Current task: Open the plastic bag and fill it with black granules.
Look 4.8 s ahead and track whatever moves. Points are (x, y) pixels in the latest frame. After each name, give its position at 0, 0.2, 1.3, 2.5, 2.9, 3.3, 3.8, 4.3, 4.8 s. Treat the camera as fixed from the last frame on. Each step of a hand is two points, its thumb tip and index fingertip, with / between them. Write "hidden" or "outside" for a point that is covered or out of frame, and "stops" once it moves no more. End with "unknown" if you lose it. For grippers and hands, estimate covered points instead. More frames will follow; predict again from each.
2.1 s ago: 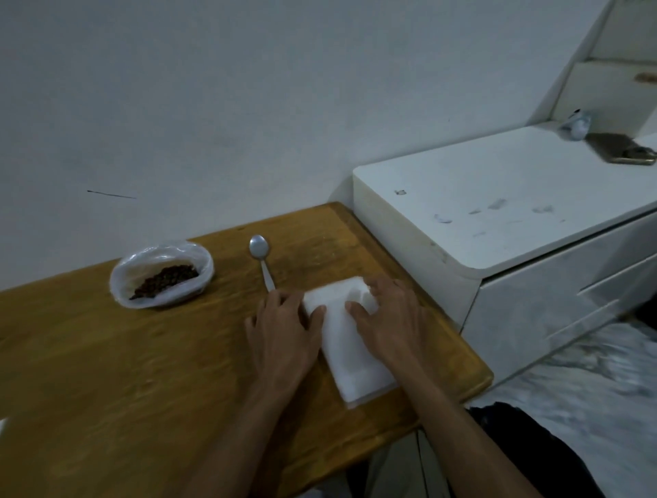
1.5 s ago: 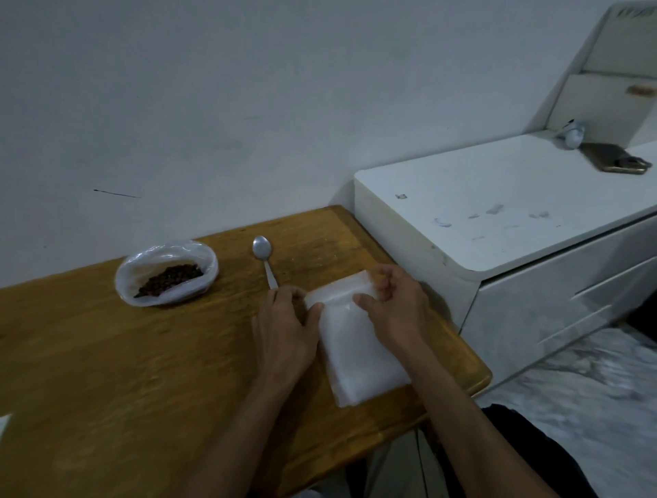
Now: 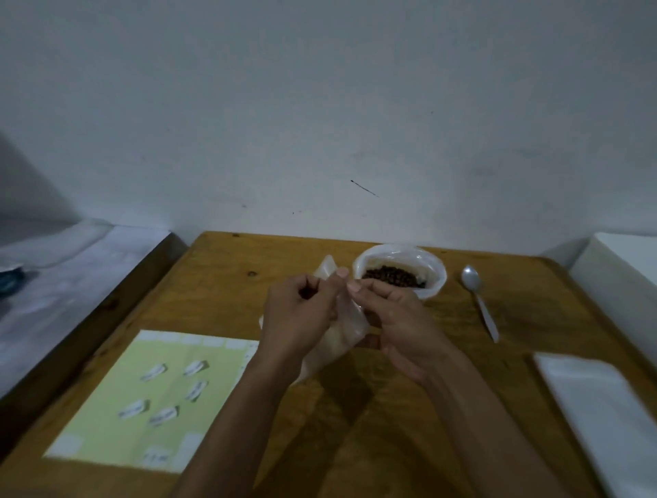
translucent plastic zip bag: (334, 331) (346, 336) (357, 355) (345, 335) (349, 335) (343, 331) (336, 331) (341, 327) (347, 325)
metal spoon: (479, 301) (479, 301) (479, 301) (479, 301) (478, 298) (474, 291) (449, 271) (430, 287) (433, 286)
left hand: (343, 268)/(339, 301) (349, 272)/(353, 298) (360, 304)/(358, 331) (381, 358)/(357, 290) (390, 355)/(352, 275) (384, 348)/(342, 277) (377, 339)/(333, 277) (389, 338)/(339, 277) (396, 339)/(345, 280)
right hand: (348, 283)/(333, 291) (358, 288)/(343, 296) (374, 309)/(382, 292) (393, 298)/(389, 289) (482, 304)/(491, 310) (487, 306)/(489, 312) (463, 269)/(464, 266) (441, 280)/(427, 290) (457, 285)/(451, 287)

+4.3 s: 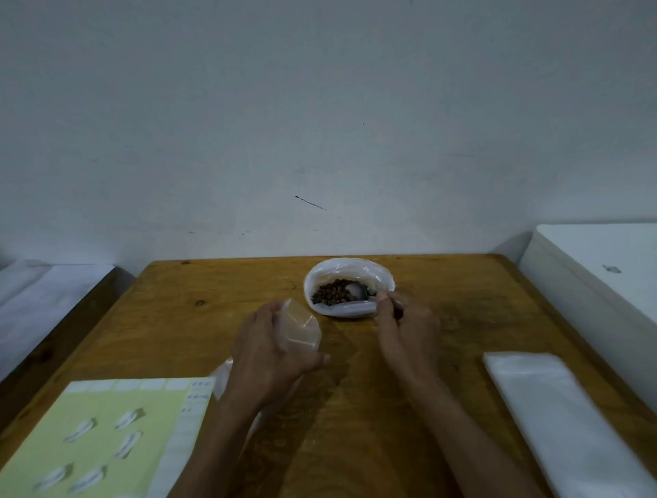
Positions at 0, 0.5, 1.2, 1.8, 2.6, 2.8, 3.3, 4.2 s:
translucent plastic zip bag: (284, 353) (290, 350) (297, 354) (287, 351) (303, 353) (308, 353) (296, 352) (292, 353)
metal spoon: (378, 299) (382, 296) (383, 307) (371, 304) (384, 313) (381, 324) (381, 300) (381, 299)
left hand: (331, 360)/(284, 299) (338, 360)/(289, 302) (342, 365)/(299, 296) (335, 363)/(290, 296) (352, 364)/(306, 300) (357, 367)/(310, 301) (341, 360)/(297, 298) (341, 361)/(294, 300)
right hand: (383, 292)/(371, 303) (400, 295)/(394, 297) (404, 304)/(393, 302) (385, 302)/(374, 304) (405, 306)/(394, 313) (400, 318)/(389, 324) (385, 304)/(379, 294) (399, 297)/(392, 299)

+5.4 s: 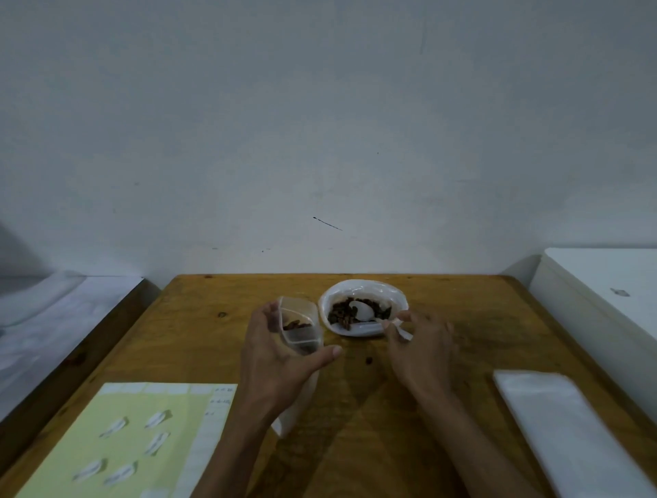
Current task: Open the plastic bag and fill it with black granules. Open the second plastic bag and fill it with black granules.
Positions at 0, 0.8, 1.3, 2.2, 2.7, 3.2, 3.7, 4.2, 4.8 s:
translucent plastic zip bag: (299, 356) (312, 345) (315, 347) (291, 409) (298, 442) (280, 449) (249, 466) (253, 463) (274, 462)
left hand: (340, 351)/(278, 296) (267, 303)/(276, 296) (278, 303)/(289, 305) (284, 352)/(287, 355) (271, 371)/(276, 378) (258, 374)/(257, 392) (243, 391)/(232, 388) (259, 379)/(240, 364) (497, 392)/(484, 391)
right hand: (387, 321)/(396, 316) (339, 283)/(340, 286) (327, 319)/(336, 298) (310, 349)/(306, 353) (312, 372)/(308, 375) (309, 378)/(305, 387) (293, 399)/(298, 403) (301, 389)/(307, 375) (549, 384)/(569, 371)

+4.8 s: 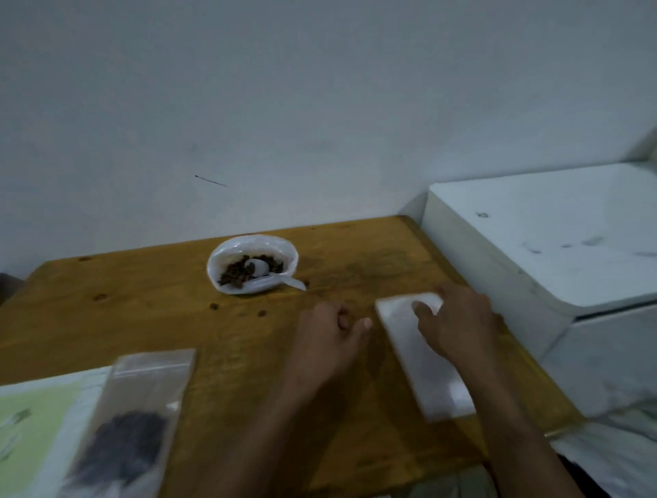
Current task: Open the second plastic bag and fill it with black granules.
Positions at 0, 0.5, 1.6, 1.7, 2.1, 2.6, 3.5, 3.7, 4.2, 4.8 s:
translucent plastic zip bag: (431, 357) (427, 353) (146, 311) (134, 299) (132, 300) (163, 296) (168, 311) (190, 302) (169, 291) (151, 300)
left hand: (367, 317)/(357, 318) (398, 320)/(382, 308) (144, 244)/(127, 259) (136, 238)/(118, 250) (138, 248)/(158, 278) (164, 250)/(179, 277) (182, 268)/(178, 287) (192, 275)/(185, 296) (202, 306)/(185, 245) (206, 317)/(187, 248)
right hand: (413, 301)/(433, 288) (422, 309)/(438, 287) (202, 244)/(192, 258) (187, 242)/(180, 251) (153, 272)/(143, 273) (178, 266)/(172, 273) (201, 255)/(197, 268) (219, 247)/(212, 249) (219, 292)/(196, 263) (186, 266)/(188, 261)

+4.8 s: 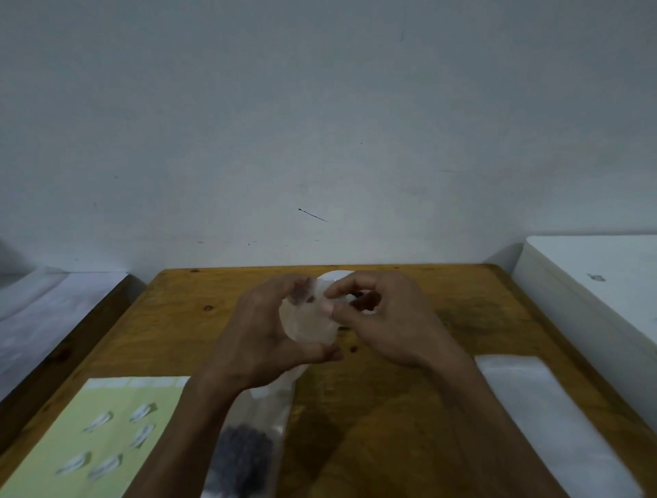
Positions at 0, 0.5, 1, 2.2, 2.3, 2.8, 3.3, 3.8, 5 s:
translucent plastic zip bag: (301, 331) (272, 348) (290, 348) (287, 350) (286, 352) stops
metal spoon: hidden (372, 310) (381, 303) (365, 296) (356, 298) (374, 307) (369, 312) (376, 314) (372, 303)
left hand: (342, 354)/(319, 283) (323, 339)/(297, 286) (340, 336)/(315, 294) (344, 334)/(311, 289) (342, 326)/(308, 284) (337, 336)/(308, 292) (336, 336)/(310, 301) (343, 339)/(313, 297) (339, 338)/(310, 292)
right hand: (324, 302)/(324, 297) (385, 315)/(389, 317) (387, 300)/(382, 294) (398, 282)/(386, 290) (372, 286)/(362, 286) (375, 311)/(369, 306) (378, 311)/(369, 308) (392, 309)/(379, 312) (375, 311)/(369, 304)

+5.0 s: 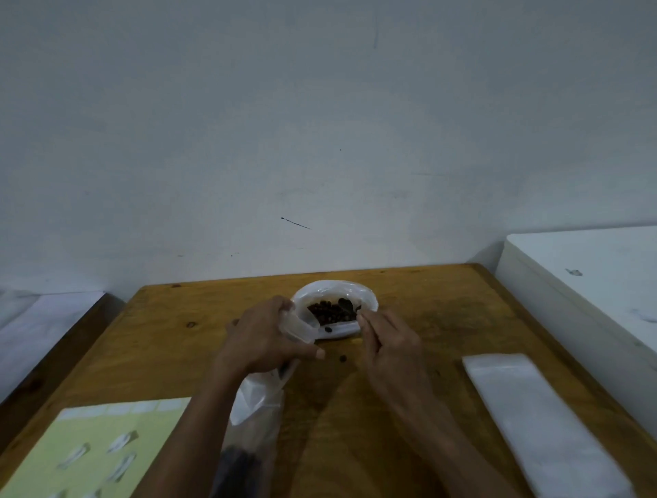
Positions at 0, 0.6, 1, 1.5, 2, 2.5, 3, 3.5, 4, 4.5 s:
translucent plastic zip bag: (268, 370) (269, 371) (274, 373) (278, 374) (279, 332) (268, 335) (293, 340) (302, 364) (315, 370) (307, 382)
metal spoon: (358, 311) (360, 321) (373, 316) (368, 322) (388, 322) (360, 324) hidden hidden hidden hidden
left hand: (326, 350)/(295, 303) (326, 354)/(297, 308) (332, 354)/(300, 302) (338, 352)/(304, 300) (318, 328)/(270, 276) (303, 341)/(259, 277) (318, 345)/(277, 290) (291, 319)/(289, 322) (306, 334)/(311, 325) (292, 335)/(297, 339)
right hand: (361, 319)/(355, 312) (384, 318)/(376, 315) (403, 310)/(391, 314) (399, 317)/(385, 312) (416, 323)/(406, 316) (368, 328)/(388, 301) (314, 310)/(314, 312) (324, 324)/(333, 311) (319, 331)/(330, 307) (329, 341)/(332, 314)

